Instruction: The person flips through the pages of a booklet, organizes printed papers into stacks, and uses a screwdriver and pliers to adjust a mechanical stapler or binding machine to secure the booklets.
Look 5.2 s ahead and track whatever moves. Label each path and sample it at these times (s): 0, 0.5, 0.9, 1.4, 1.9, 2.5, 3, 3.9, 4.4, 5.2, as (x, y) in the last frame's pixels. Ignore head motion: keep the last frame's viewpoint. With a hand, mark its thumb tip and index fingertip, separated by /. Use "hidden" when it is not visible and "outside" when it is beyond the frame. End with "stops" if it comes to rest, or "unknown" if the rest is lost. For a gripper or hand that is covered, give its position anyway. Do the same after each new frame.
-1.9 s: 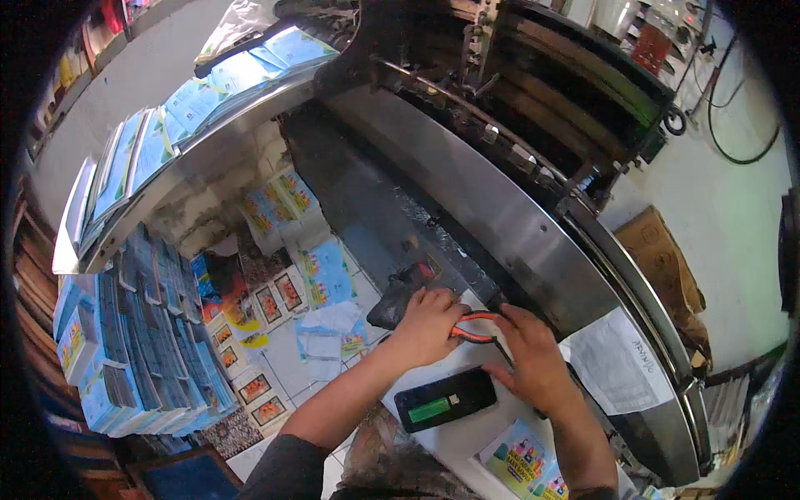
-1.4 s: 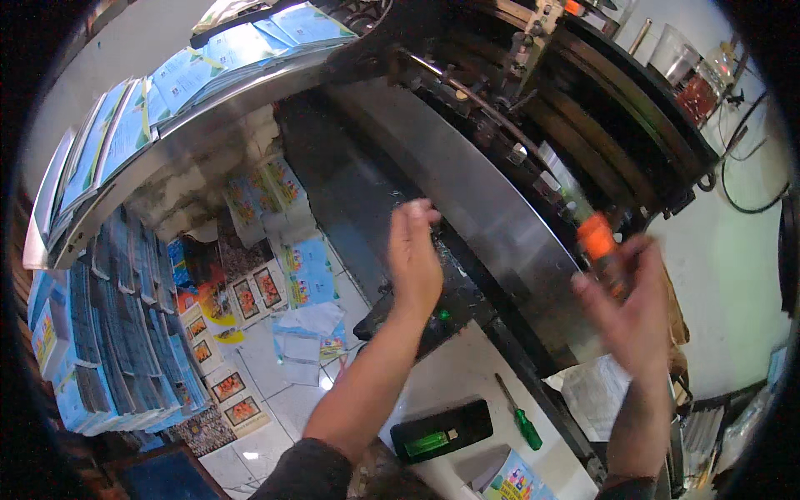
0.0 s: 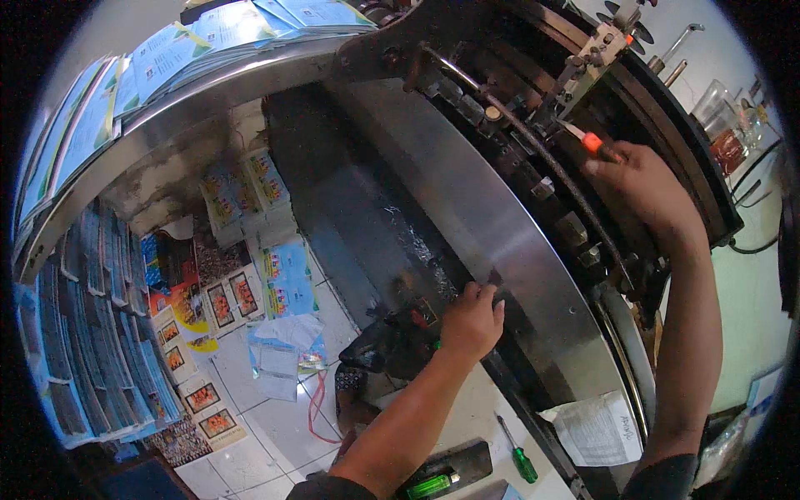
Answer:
orange-handled needle-nose pliers: (591, 142) (576, 138) (579, 137) (585, 148) (569, 166) (559, 168) (565, 145) (538, 164) (538, 154) (573, 164)
left hand: (500, 304)/(490, 289) (499, 304)/(490, 289) (497, 305)/(487, 291) (496, 306)/(486, 293) (485, 256)/(474, 246) (511, 138)/(515, 126) (496, 163)/(498, 155) (479, 217)/(483, 209) (469, 219)/(471, 208) (523, 129)/(515, 128)
right hand: (594, 166)/(598, 169) (576, 158)/(586, 166) (570, 146)/(577, 165) (584, 179)/(592, 183) (569, 181)/(584, 206) (571, 192)/(564, 205) (572, 171)/(571, 174) (540, 186)/(545, 168) (535, 174)/(547, 165) (576, 193)/(582, 180)

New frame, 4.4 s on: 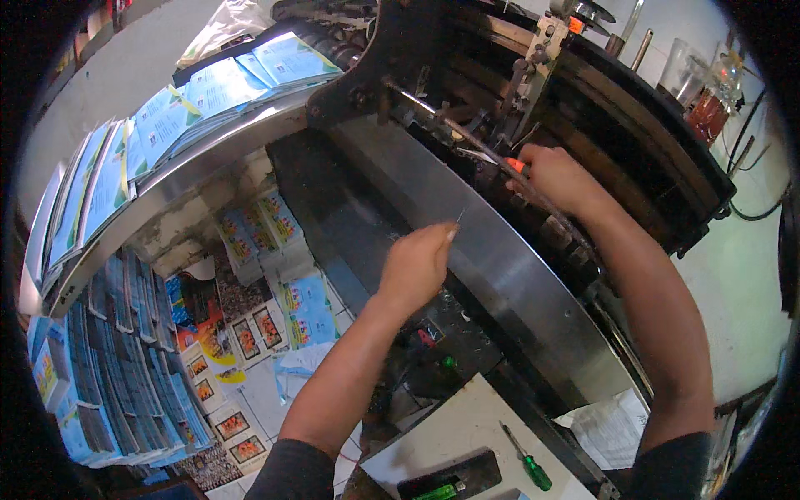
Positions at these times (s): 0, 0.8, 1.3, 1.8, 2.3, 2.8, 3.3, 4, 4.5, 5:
orange-handled needle-nose pliers: (512, 165) (547, 168) (520, 145) (520, 150) (518, 147) (525, 161) (550, 157) (549, 155) (543, 148) (552, 152)
left hand: (451, 239)/(454, 228) (491, 145)/(486, 145) (490, 156)/(495, 153) (483, 158)/(490, 155) (477, 154)/(483, 156) (446, 154)/(455, 158) (463, 301)/(452, 290) (495, 327)/(483, 315) (505, 333)/(486, 322) (506, 330)/(484, 320)
right hand: (513, 185)/(525, 174) (555, 197)/(562, 182) (521, 166)/(532, 152) (512, 170)/(527, 163) (515, 166)/(531, 155) (527, 185)/(539, 166) (560, 178)/(566, 162) (560, 176)/(568, 160) (565, 163)/(569, 148) (572, 178)/(577, 159)

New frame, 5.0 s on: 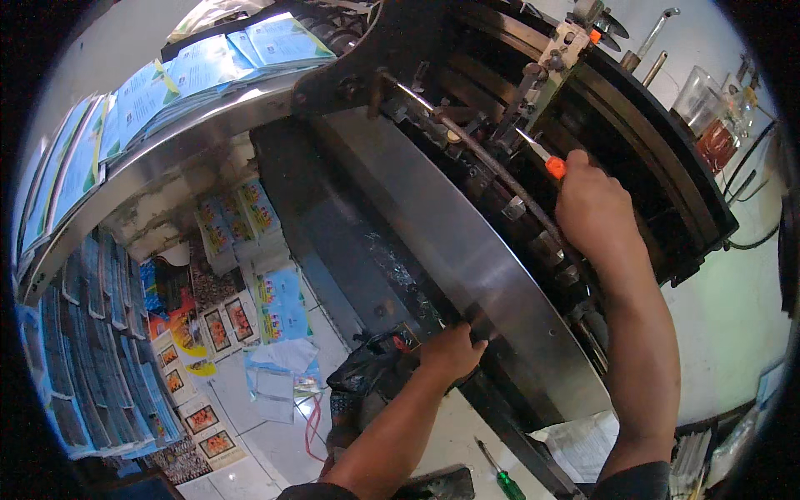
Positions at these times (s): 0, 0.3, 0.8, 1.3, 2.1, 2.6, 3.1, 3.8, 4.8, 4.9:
orange-handled needle-nose pliers: (554, 165) (552, 165) (545, 159) (536, 154) (543, 159) (545, 154) (551, 149) (602, 156) (483, 211) (483, 212)
right hand: (572, 194)/(579, 175) (565, 185)/(577, 174) (561, 170)/(567, 162) (558, 171)/(561, 159) (565, 176)/(565, 165) (565, 170)/(570, 167) (570, 159)/(573, 155) (588, 188)/(603, 176) (492, 188)/(476, 189) (489, 185)/(473, 186)

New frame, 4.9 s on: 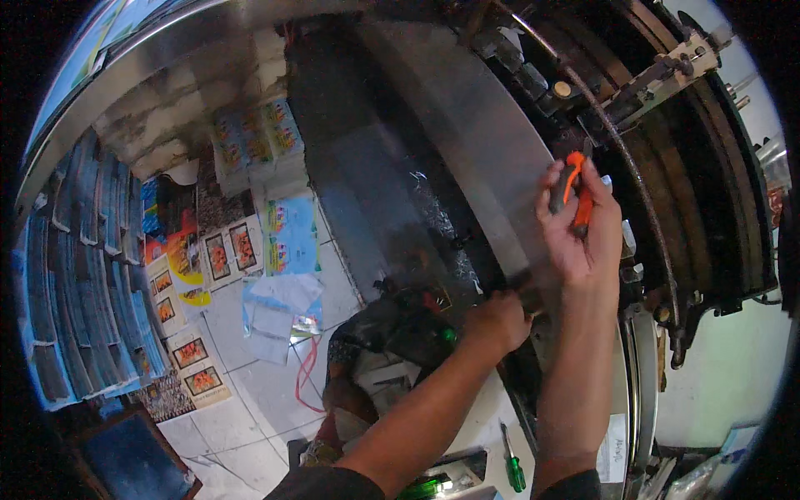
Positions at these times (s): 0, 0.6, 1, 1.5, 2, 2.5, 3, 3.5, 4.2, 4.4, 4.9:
orange-handled needle-nose pliers: (574, 182) (526, 217) (523, 226) (517, 228) (481, 243) (481, 230) (579, 366) (452, 403) (454, 392) stops
left hand: (527, 315)/(508, 299) (527, 313)/(517, 291) (526, 316)/(512, 297) (527, 315)/(511, 295) (527, 309)/(510, 280) (527, 317)/(511, 280) (515, 289)/(501, 291) (496, 253)/(476, 249) (478, 255)/(464, 251) (463, 290)/(447, 277) (393, 338)/(391, 311)
right hand: (587, 156)/(569, 151) (540, 205)/(515, 205) (537, 216)/(517, 217) (528, 217)/(512, 218) (469, 255)/(462, 259) (488, 253)/(495, 245) (568, 385)/(573, 371) (491, 447)/(500, 422) outside outside outside

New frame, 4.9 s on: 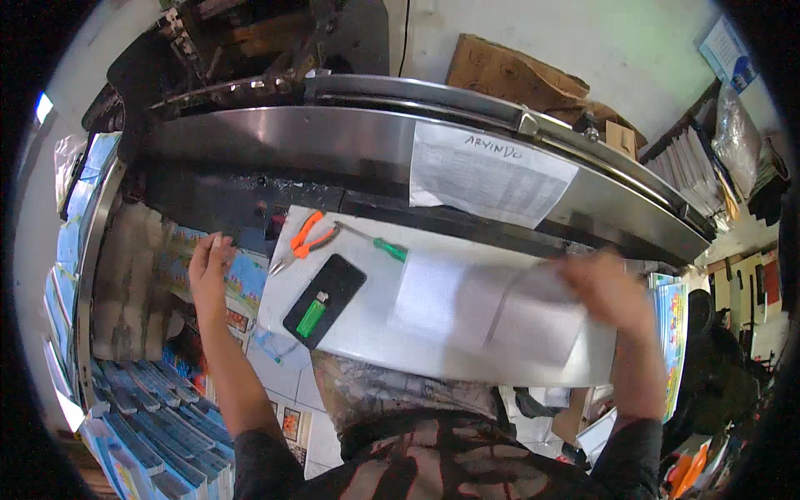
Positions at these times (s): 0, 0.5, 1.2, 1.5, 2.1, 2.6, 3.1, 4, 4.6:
blue and yellow printed booklet: (490, 306) (421, 109) (417, 115) (407, 118) (407, 118) (407, 118) (407, 118) (296, 339) (606, 382)
left hand: (217, 240)/(221, 234) (309, 140)/(306, 131) (341, 101)/(320, 92) (303, 157)/(290, 147) (433, 279)/(419, 247) (428, 260)/(421, 255) (372, 140)/(372, 144) (317, 319)/(295, 285) (603, 445)/(600, 408)
right hand: (573, 281)/(555, 260) (426, 168)/(414, 150) (482, 128)/(491, 92) (489, 246)/(490, 216) (560, 301)/(561, 286) (566, 302)/(564, 298) (566, 298)/(562, 294) (574, 292)/(578, 279) (611, 382)/(570, 357)

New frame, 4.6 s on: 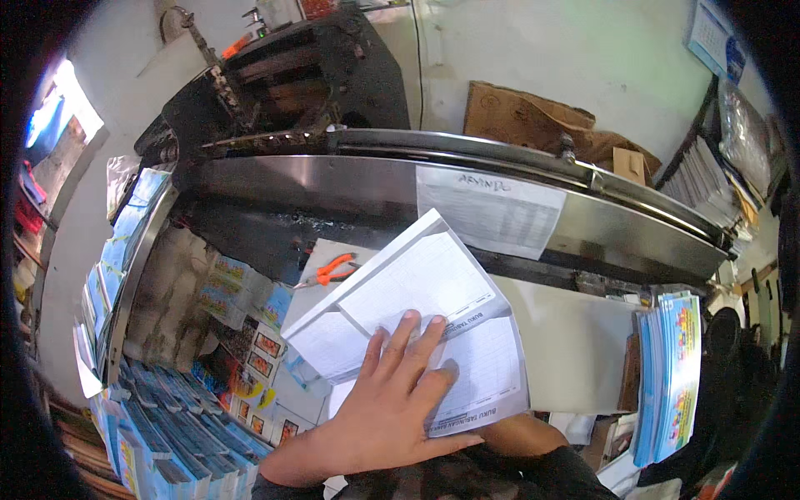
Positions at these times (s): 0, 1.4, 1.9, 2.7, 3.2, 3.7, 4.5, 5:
blue and yellow printed booklet: (419, 325) (131, 219) hidden hidden hidden hidden hidden hidden
small stack of blue booklets: hidden hidden hidden (635, 288) (629, 299) (636, 289) (395, 305) (399, 303)
left hand: (470, 434)/(450, 374) (136, 235)/(127, 238) (160, 229)/(145, 215) (375, 280)/(382, 266) (390, 312)/(399, 303) (379, 318)/(387, 306) (319, 300)/(315, 277) (321, 294)/(313, 269)
right hand: (479, 342)/(434, 317) (449, 307)/(450, 292) (429, 307)/(435, 295) (631, 311)/(668, 277) (605, 207)/(618, 227) (621, 174)/(636, 210) (466, 316)/(492, 282) (476, 323)/(496, 291)

